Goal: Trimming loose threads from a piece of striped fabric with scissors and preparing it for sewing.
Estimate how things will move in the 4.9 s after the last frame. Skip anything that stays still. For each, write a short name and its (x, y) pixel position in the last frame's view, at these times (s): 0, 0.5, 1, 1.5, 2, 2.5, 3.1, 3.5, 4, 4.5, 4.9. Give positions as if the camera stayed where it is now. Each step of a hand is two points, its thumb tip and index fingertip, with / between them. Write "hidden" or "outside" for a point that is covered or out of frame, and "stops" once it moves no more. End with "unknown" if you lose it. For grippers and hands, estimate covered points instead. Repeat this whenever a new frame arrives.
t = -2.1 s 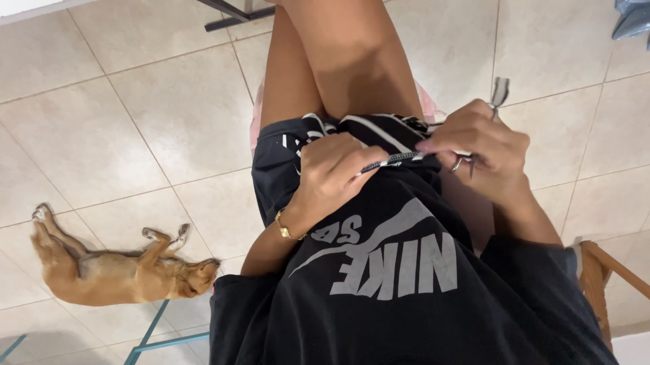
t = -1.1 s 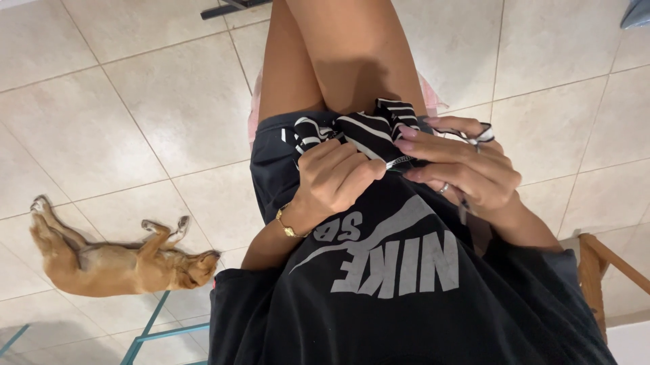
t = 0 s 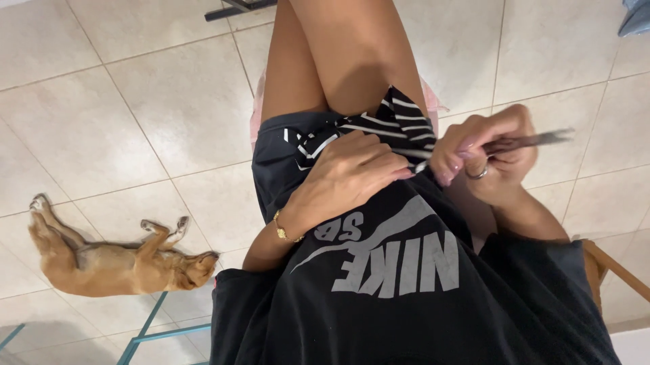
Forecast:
black and white striped fabric: (376, 127) (403, 131) (408, 124) (387, 118) (386, 117) (384, 117) (383, 120) (385, 118) (384, 118) (385, 119) (387, 123)
small metal scissors: (516, 144) (568, 125) (563, 111) (439, 148) (446, 141) (446, 137) (446, 186) (435, 187) (435, 185) (434, 180) (483, 171)
left hand: (411, 171)/(396, 169) (383, 167)/(386, 155) (373, 152)/(372, 148) (382, 153)/(389, 147) (377, 146)/(383, 141) (380, 145)/(387, 144) (380, 148)/(385, 147) (382, 148)/(392, 148) (379, 145)/(388, 147) (378, 144)/(388, 146) (369, 137)/(373, 141)
right hand: (468, 143)/(476, 144) (509, 121)/(524, 117) (512, 101)/(517, 99) (394, 150)/(392, 139) (399, 146)/(401, 141) (397, 145)/(403, 141) (405, 151)/(408, 144) (404, 145)/(397, 140) (401, 146)/(399, 135) (408, 142)/(400, 139) (452, 139)/(448, 133)

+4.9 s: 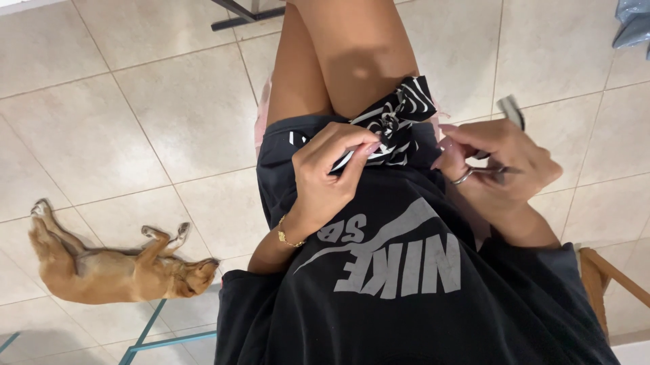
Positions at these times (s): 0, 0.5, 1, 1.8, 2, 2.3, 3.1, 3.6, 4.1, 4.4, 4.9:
black and white striped fabric: (389, 124) (388, 122) (387, 119) (388, 124) (389, 126) (389, 123) (355, 152) (355, 160) (394, 156) (384, 155) (370, 123)
small metal scissors: (482, 170) (438, 144) (440, 148) (444, 150) (441, 147) (440, 150) (442, 142) (437, 123) (438, 116) (467, 116) (479, 69)
left hand: (371, 138)/(376, 142) (371, 142)/(381, 143) (383, 153)/(375, 146) (374, 147)/(367, 150) (375, 156)/(366, 156) (386, 152)/(373, 152) (134, 58)/(142, 67) (175, 1)/outside (374, 110)/(371, 120) (294, 96)/(310, 111) (282, 55)/(278, 82)
right hand: (452, 139)/(448, 134) (395, 155)/(396, 150) (395, 151)/(392, 149) (396, 156)/(398, 154) (394, 156)/(396, 152) (394, 156)/(395, 152) (399, 145)/(404, 141) (398, 129)/(395, 119) (394, 127)/(397, 115) (425, 123)/(428, 115) (437, 65)/(444, 69)

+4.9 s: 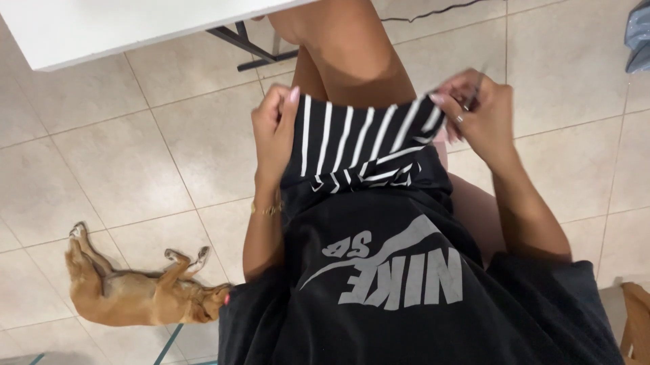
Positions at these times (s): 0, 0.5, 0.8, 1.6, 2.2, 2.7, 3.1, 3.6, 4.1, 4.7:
black and white striped fabric: (364, 142) (372, 107) (350, 101) (350, 101) (354, 100) (358, 111) (361, 111) (347, 114) (347, 114) (374, 124)
small metal scissors: (471, 97) (439, 72) (445, 81) (379, 105) (328, 130) (299, 117) (299, 114) (311, 134) (388, 139) (427, 60)
left hand: (294, 90)/(292, 113) (373, 82)/(372, 77) (349, 60)/(351, 52) (261, 55)/(265, 56) (279, 80)/(280, 80) (279, 93)/(282, 96) (278, 94)/(282, 97) (162, 10)/(147, 21) unknown
right hand: (433, 96)/(439, 98) (420, 90)/(433, 35) (415, 103)/(436, 40) (361, 122)/(359, 111) (320, 141)/(317, 139) (283, 127)/(288, 137) (284, 123)/(287, 138) (296, 149)/(296, 159) (367, 166)/(346, 123) (400, 63)/(403, 55)

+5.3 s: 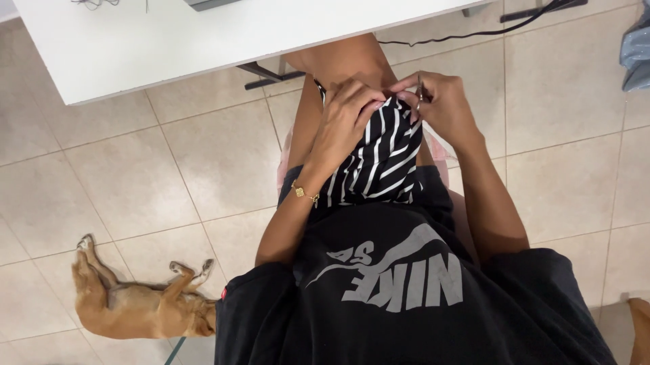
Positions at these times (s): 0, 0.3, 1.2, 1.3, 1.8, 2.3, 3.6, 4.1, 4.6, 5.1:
black and white striped fabric: (381, 152) (380, 151) (378, 143) (377, 144) (376, 145) (375, 147) (369, 169) (379, 155) (370, 148) (369, 150)
small metal scissors: (418, 95) (432, 86) (422, 80) (419, 82) (421, 81) (423, 81) (413, 114) (469, 100) (424, 92) (351, 112)
left hand: (379, 104)/(381, 103) (372, 96)/(376, 93) (413, 56)/(409, 63) (413, 57)/(409, 63) (413, 57)/(409, 62) (413, 55)/(409, 62) (386, 125)/(390, 95) (347, 117)/(351, 113) (336, 84)/(332, 75) (318, 71)/(318, 63)
right hand: (398, 98)/(395, 95) (412, 79)/(408, 78) (414, 114)/(433, 97) (412, 115)/(428, 99) (413, 114)/(438, 103) (415, 110)/(447, 100) (394, 115)/(399, 108) (440, 110)/(451, 102) (392, 108)/(403, 84) (336, 122)/(334, 122)

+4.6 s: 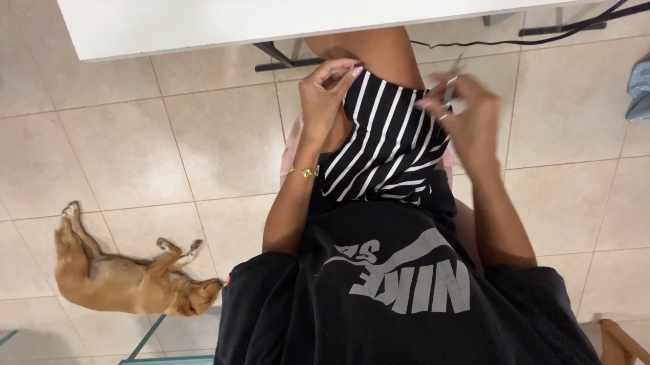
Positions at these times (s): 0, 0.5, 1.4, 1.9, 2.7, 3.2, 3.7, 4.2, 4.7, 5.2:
small metal scissors: (449, 91) (371, 103) (372, 103) (415, 94) (382, 178) (365, 171) (366, 175) (377, 187) (512, 121) (530, 92)
left hand: (358, 73)/(355, 63) (342, 57)/(342, 49) (346, 58)/(343, 50) (360, 76)/(355, 59) (357, 149)/(350, 145) (353, 157)/(345, 152) (352, 158)/(347, 155) (306, 136)/(306, 135) outside outside
right hand: (414, 104)/(428, 81) (355, 111)/(352, 112) (352, 112)/(356, 116) (388, 103)/(398, 79) (370, 195)/(373, 191) (356, 187)/(361, 193) (357, 190)/(364, 196) (360, 205)/(358, 193) (477, 135)/(493, 89) (498, 112)/(523, 72)

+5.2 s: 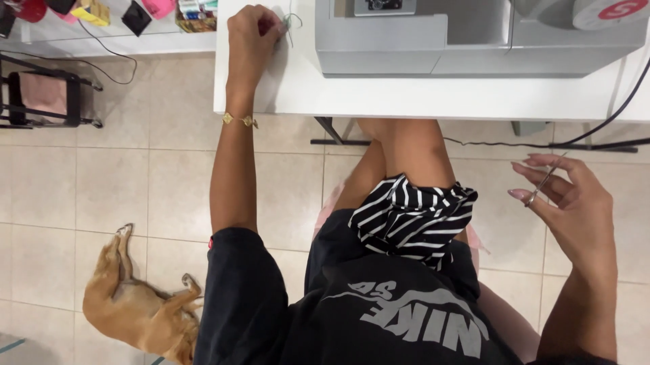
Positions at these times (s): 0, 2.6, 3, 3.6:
small metal scissors: (543, 180) outside stops
left hand: (279, 22)/(279, 26) (422, 138)/(405, 84) (486, 206)/(461, 124) (364, 156)/(394, 123)
right hand: (517, 193)/(536, 165) (460, 145)/(466, 94) (461, 194)/(478, 121) (551, 182)/(526, 143)

